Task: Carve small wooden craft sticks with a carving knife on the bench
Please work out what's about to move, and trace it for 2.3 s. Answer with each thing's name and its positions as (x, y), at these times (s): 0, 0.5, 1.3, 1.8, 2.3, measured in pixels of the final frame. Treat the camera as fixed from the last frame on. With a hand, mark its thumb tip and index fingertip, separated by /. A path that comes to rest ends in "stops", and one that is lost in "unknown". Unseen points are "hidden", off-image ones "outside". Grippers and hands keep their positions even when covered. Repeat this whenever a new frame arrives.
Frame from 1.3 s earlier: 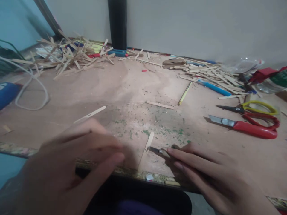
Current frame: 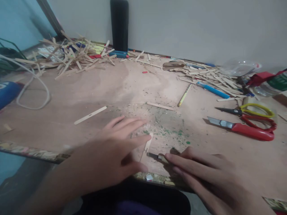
carving knife with wooden handle: (162, 158) (160, 159) (159, 156) (155, 156) (155, 157)
left hand: (141, 161)/(150, 141) (146, 166)/(151, 142) (147, 169)/(150, 143) (147, 169)/(150, 144) (144, 168)/(151, 142)
right hand: (179, 164)/(161, 158) (176, 164)/(159, 159) (162, 168)/(153, 155) (167, 160)/(150, 157) (168, 160)/(151, 158)

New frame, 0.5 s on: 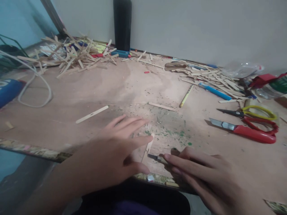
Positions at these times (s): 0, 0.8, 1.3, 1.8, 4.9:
carving knife with wooden handle: (162, 159) (160, 157) (156, 156) (157, 157) (173, 134)
craft stick with a slot: (92, 114) (92, 114) (92, 114) (92, 114) (91, 108)
left hand: (147, 166)/(152, 142) (148, 169)/(151, 143) (148, 169)/(152, 144) (145, 168)/(152, 142) (91, 108)/(93, 109)
right hand: (178, 164)/(160, 159) (164, 168)/(154, 155) (169, 161)/(151, 157) (170, 161)/(153, 158) (189, 134)/(178, 140)

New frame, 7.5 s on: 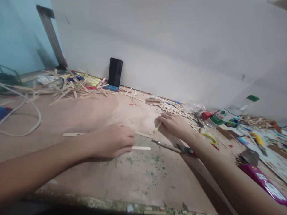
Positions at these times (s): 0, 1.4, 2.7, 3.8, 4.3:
yellow patterned pencil: (158, 127) (169, 148) stops
left hand: (132, 147)/(126, 152) (130, 151)/(126, 154) (131, 150)/(135, 159) stops
right hand: (156, 127)/(156, 120) (142, 149)/(143, 152) stops

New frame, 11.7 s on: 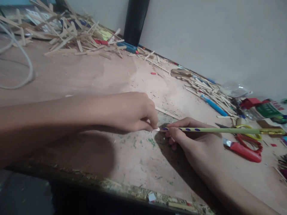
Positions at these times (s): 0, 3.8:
yellow patterned pencil: (217, 130) (222, 108)
left hand: (150, 127)/(153, 137) (143, 127)/(146, 137)
right hand: (166, 127)/(168, 132) (208, 97)/(204, 102)

